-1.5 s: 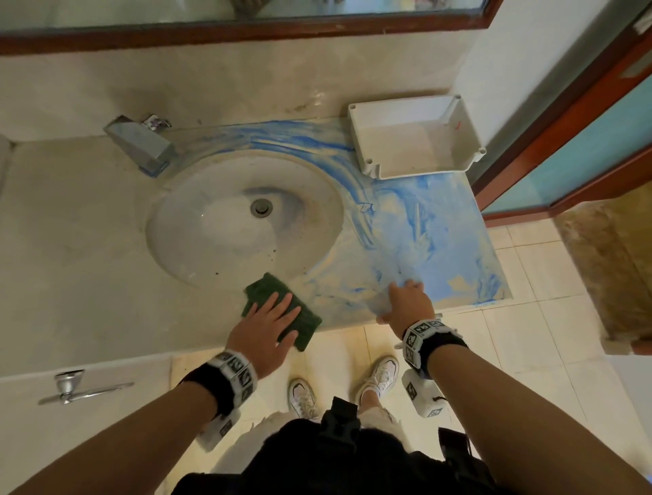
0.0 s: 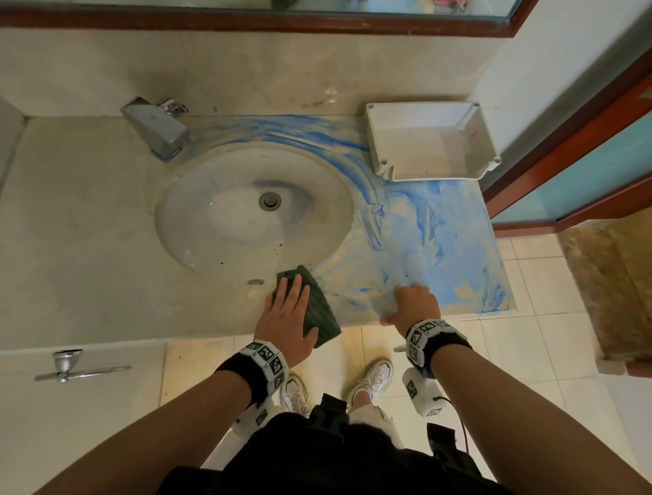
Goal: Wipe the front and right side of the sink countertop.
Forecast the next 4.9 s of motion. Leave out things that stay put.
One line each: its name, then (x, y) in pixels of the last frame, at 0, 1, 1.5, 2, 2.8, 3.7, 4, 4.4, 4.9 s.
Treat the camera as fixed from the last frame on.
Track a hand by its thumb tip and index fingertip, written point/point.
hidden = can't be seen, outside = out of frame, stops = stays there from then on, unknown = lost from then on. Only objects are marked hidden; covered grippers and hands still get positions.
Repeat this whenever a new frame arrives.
dark green cloth: (309, 304) (319, 299) (328, 306) (347, 312) (342, 291) (339, 318) (315, 310) (343, 319) (351, 313)
left hand: (317, 327)/(305, 284) (340, 300)/(325, 271) (349, 309)/(335, 282) (375, 324)/(351, 294) (356, 286)/(335, 265) (345, 319)/(331, 300) (312, 309)/(308, 285) (350, 328)/(343, 307) (371, 331)/(358, 306)
right hand: (378, 321)/(397, 302) (378, 321)/(398, 302) (386, 323)/(399, 299) (441, 317)/(427, 261) (444, 315)/(427, 265) stops

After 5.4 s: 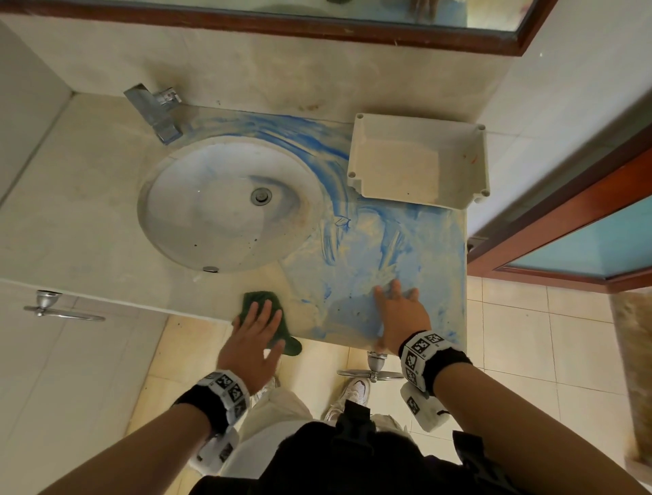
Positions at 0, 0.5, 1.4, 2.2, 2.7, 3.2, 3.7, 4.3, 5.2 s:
dark green cloth: (267, 320) (288, 325) (286, 328) (264, 325) (250, 311) (259, 311) (269, 301) (270, 316) (296, 309)
left hand: (282, 343)/(279, 315) (301, 354)/(299, 324) (285, 375)/(297, 334) (269, 369)/(275, 327) (253, 313)/(261, 291) (263, 311)/(271, 293) (275, 303)/(285, 282) (273, 323)/(286, 304) (302, 304)/(313, 285)

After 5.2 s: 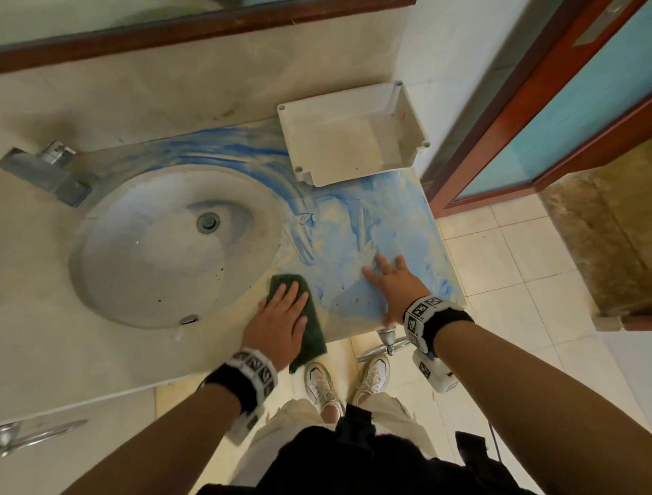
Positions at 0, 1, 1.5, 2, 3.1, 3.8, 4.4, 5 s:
dark green cloth: (297, 320) (299, 330) (333, 329) (352, 326) (372, 323) (347, 314) (341, 306) (335, 301)
left hand: (302, 314)/(304, 291) (308, 337)/(304, 317) (337, 329)/(326, 305) (358, 328)/(343, 305) (377, 326)/(363, 306) (345, 310)/(332, 291) (344, 301)/(324, 285) (336, 298)/(320, 277)
right hand: (388, 326)/(366, 266) (388, 327)/(365, 267) (428, 314)/(401, 259) stops

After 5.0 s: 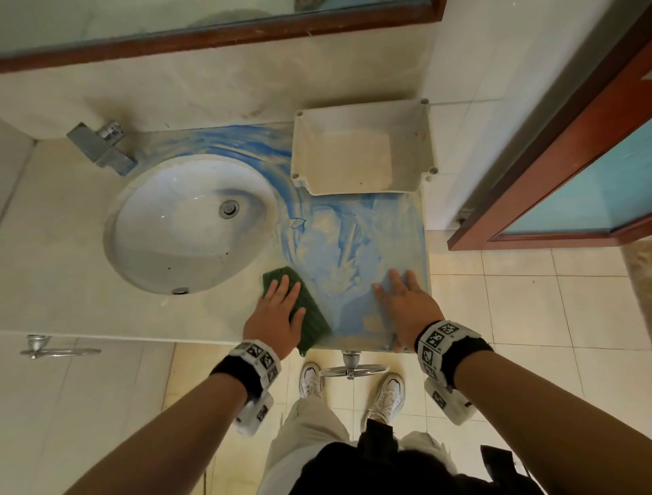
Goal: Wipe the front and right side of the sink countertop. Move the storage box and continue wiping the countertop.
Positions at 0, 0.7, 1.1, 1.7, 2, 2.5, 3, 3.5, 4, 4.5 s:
dark green cloth: (295, 309) (294, 298) (287, 264) (288, 258) (272, 309) (283, 315) (314, 299) (321, 308) stops
white plastic storage box: (363, 149) (363, 149) (363, 149) (363, 149) (363, 149) (363, 149) (363, 149) (363, 149) (363, 149) (356, 165)
left hand: (300, 307)/(294, 282) (300, 296)/(295, 270) (293, 263)/(286, 240) (292, 262)/(297, 237) (273, 316)/(286, 293) (287, 318)/(299, 291) (321, 300)/(329, 272) (306, 230)/(303, 244) (298, 174)/(299, 192) (298, 197)/(299, 196)
right hand: (395, 347)/(377, 282) (394, 350)/(376, 282) (394, 353)/(376, 282) (371, 335)/(378, 281) (363, 336)/(376, 281) (361, 332)/(375, 280) (367, 316)/(374, 281) (405, 239)/(419, 248) (428, 165)/(434, 188) (432, 177)/(427, 190)

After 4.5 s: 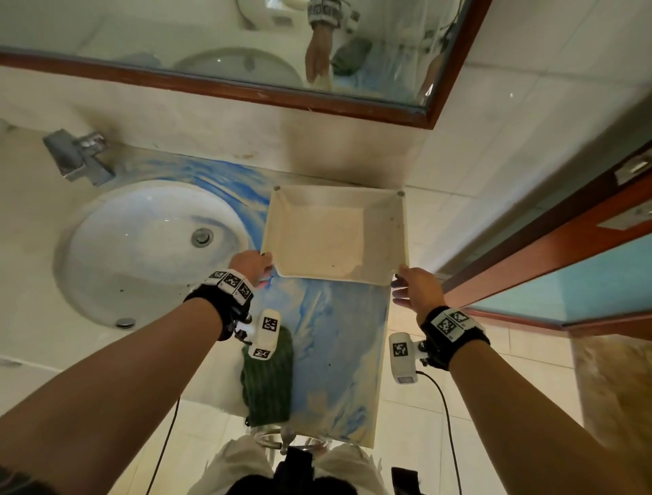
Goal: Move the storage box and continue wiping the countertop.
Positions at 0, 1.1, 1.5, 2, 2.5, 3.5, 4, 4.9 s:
white plastic storage box: (334, 234) hidden hidden hidden outside outside outside outside
right hand: (402, 266)/(395, 277) outside unknown

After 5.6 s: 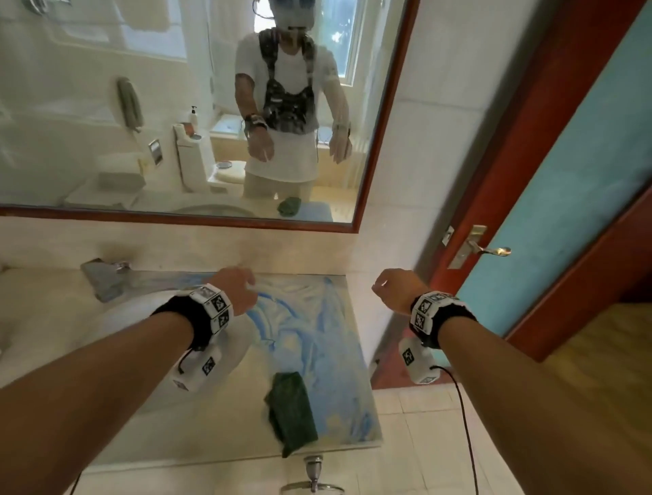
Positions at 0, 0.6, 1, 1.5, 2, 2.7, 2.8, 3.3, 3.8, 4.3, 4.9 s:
dark green cloth: (291, 412) (291, 412) (286, 408) (287, 395) (289, 368) (285, 366) (282, 376) (288, 378) (291, 425) (297, 429) (323, 430)
left hand: (254, 292)/(252, 285) (257, 394)/(257, 371) (252, 436)/(250, 384) (264, 389)/(263, 363) (281, 358)/(282, 357) (288, 352)/(295, 348) (275, 370)/(294, 355) (244, 398)/(252, 389) (230, 427)/(249, 399) (238, 429)/(248, 399) (254, 434)/(248, 401)
right hand: (374, 285)/(375, 288) (332, 382)/(334, 371) (280, 417)/(298, 399) (300, 379)/(298, 383) (306, 356)/(307, 361) (292, 385)/(294, 364) (296, 377)/(305, 347) (302, 390)/(293, 384) (279, 448)/(280, 421) (290, 457)/(284, 424) (326, 469)/(311, 433)

